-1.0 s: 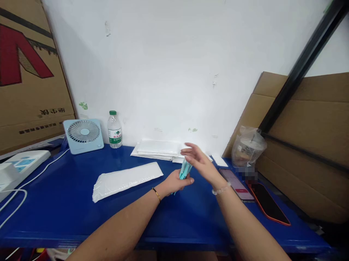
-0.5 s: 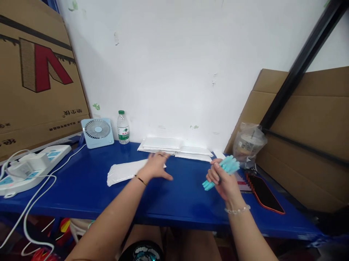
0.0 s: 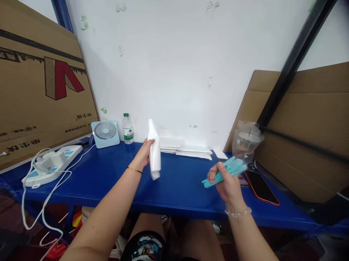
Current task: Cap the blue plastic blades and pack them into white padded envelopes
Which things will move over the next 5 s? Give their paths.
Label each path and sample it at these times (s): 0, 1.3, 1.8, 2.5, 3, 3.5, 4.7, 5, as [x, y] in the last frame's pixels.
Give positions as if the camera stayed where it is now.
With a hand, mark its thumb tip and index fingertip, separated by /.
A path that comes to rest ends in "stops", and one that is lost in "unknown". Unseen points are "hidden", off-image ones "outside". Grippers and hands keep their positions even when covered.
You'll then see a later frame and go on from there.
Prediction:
white padded envelope: [154, 150] [179, 159] [177, 164] [183, 146] [195, 144] stops
white padded envelope: [165, 143] [165, 143] [165, 143] [165, 143] [165, 143] [164, 141] [171, 139] [153, 133]
left hand: [155, 141]/[156, 142] [180, 155]/[182, 150] [173, 154]/[183, 153] [174, 150]/[181, 151] [167, 150]/[167, 151] [164, 146]/[166, 149] [178, 142]/[172, 133] [162, 134]/[158, 127]
right hand: [219, 163]/[211, 169] [182, 161]/[183, 151] [189, 171]/[189, 173] [203, 152]/[201, 151] [209, 145]/[212, 146] [178, 139]/[181, 141] unknown

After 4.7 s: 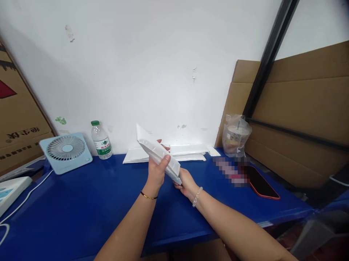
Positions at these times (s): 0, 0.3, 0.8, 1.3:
white padded envelope: [159, 154] [132, 149] [129, 179] [128, 179]
bunch of blue plastic blades: hidden [176, 167] [177, 180] [180, 184]
left hand: [169, 154]/[160, 143] [146, 147]/[139, 138] [143, 183]/[143, 165] [174, 177]/[174, 175]

